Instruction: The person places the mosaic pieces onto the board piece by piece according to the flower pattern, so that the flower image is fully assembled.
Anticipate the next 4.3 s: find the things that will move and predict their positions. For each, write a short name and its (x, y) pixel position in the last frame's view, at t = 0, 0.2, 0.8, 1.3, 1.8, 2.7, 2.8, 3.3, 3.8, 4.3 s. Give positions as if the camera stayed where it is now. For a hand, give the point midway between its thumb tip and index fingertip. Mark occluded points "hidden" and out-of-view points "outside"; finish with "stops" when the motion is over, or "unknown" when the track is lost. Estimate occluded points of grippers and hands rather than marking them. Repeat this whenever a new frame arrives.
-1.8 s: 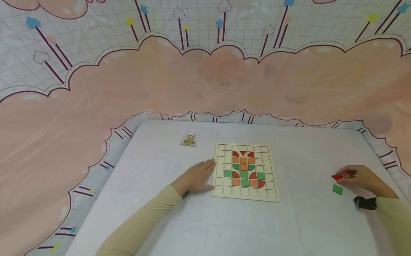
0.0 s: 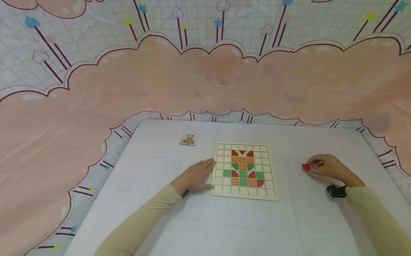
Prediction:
red quarter-circle mosaic piece: (306, 167) (290, 166) (247, 175) (232, 179) (227, 180) stops
right hand: (303, 169) (287, 167) (243, 176) (229, 180) (224, 181) (225, 182) (226, 182) (223, 182) (225, 181) (242, 173)

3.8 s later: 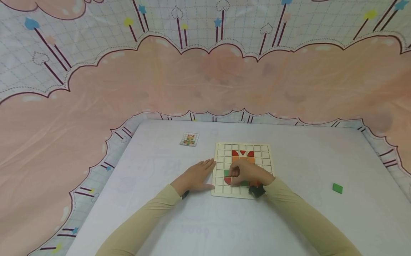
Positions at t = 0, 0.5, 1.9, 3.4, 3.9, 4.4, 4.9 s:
green square mosaic piece: (338, 188) (338, 188) (338, 188) (334, 185) (307, 172) (269, 178) (250, 185)
right hand: (226, 181) (243, 173) unknown

